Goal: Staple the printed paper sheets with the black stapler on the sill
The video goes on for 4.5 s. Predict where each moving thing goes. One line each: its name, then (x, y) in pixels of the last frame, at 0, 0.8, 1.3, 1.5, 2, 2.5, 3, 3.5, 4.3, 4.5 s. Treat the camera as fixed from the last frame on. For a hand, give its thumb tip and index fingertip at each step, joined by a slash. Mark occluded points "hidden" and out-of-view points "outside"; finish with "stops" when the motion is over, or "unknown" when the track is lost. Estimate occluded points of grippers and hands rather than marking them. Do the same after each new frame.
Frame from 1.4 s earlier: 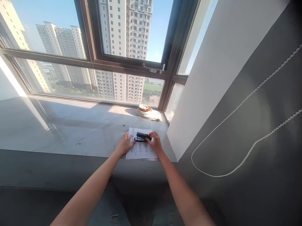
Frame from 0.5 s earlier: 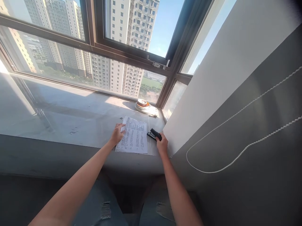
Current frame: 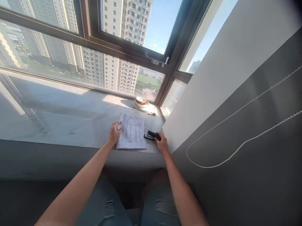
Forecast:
black stapler: (152, 136) (153, 136) (150, 137) (149, 138) (151, 136) (154, 132) (154, 134) (138, 133) stops
printed paper sheets: (132, 132) (133, 134) (133, 135) (133, 135) (133, 134) (134, 134) (136, 137) stops
left hand: (122, 127)/(123, 122) (123, 129)/(124, 124) (123, 129)/(124, 124) (123, 129)/(124, 124) (123, 128)/(125, 124) (126, 130)/(126, 127) (128, 133)/(129, 131) (127, 131)/(128, 129) (123, 126)/(126, 127) (120, 124)/(125, 127)
right hand: (156, 137)/(155, 133) (154, 135)/(152, 134) (149, 141)/(146, 132) (147, 142)/(143, 134) (151, 136)/(151, 131) (153, 134)/(155, 132) (155, 134)/(156, 132) (137, 135)/(139, 131) (146, 132)/(142, 131) (145, 131)/(141, 131)

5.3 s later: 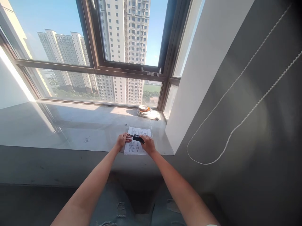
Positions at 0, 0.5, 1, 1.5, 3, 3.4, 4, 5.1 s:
left hand: (127, 131)/(130, 135) (125, 130)/(129, 134) (130, 134)/(130, 134) (132, 135)/(132, 136) (134, 138)/(133, 140) (132, 136)/(132, 136) (124, 128)/(127, 123) (124, 134)/(127, 134)
right hand: (142, 141)/(138, 136) (136, 140)/(131, 138) (136, 138)/(133, 137) (142, 139)/(142, 135) (155, 128)/(154, 129) (156, 133)/(156, 129) (156, 135)/(154, 133) (140, 139)/(139, 132)

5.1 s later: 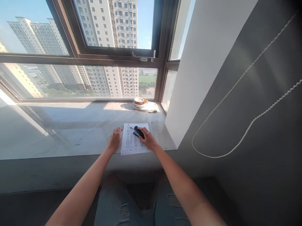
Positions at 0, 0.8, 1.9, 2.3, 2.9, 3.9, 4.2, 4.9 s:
black stapler: (139, 132) (140, 134) (140, 136) (140, 136) (142, 134) (137, 141) (138, 141) (119, 133)
printed paper sheets: (135, 139) (135, 139) (135, 139) (135, 139) (135, 139) (135, 139) (135, 139) (150, 140)
left hand: (120, 132)/(123, 132) (126, 133)/(130, 129) (128, 134)/(129, 134) (128, 135)/(130, 135) (126, 134)/(129, 132) (130, 142)/(130, 140) (130, 137)/(128, 138) (126, 136)/(128, 136)
right hand: (138, 136)/(136, 129) (140, 137)/(139, 131) (140, 138)/(138, 132) (140, 138)/(138, 131) (142, 136)/(140, 130) (137, 144)/(133, 137) (140, 142)/(137, 136) (149, 127)/(149, 123)

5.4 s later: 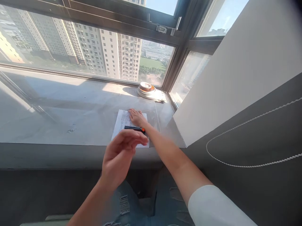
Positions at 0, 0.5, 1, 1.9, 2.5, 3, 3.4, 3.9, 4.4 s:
black stapler: (135, 129) (135, 129) (135, 129) (135, 129) (135, 129) (135, 129) (151, 138) (153, 139) (150, 136)
printed paper sheets: (131, 126) (149, 136) stops
right hand: (130, 115)/(127, 111) (122, 113)/(120, 110) (124, 114)/(119, 109) (124, 114)/(119, 111) (131, 116)/(130, 115) (144, 116)/(143, 116) (148, 125)/(146, 127) (149, 126)/(147, 125) (154, 123)/(149, 123)

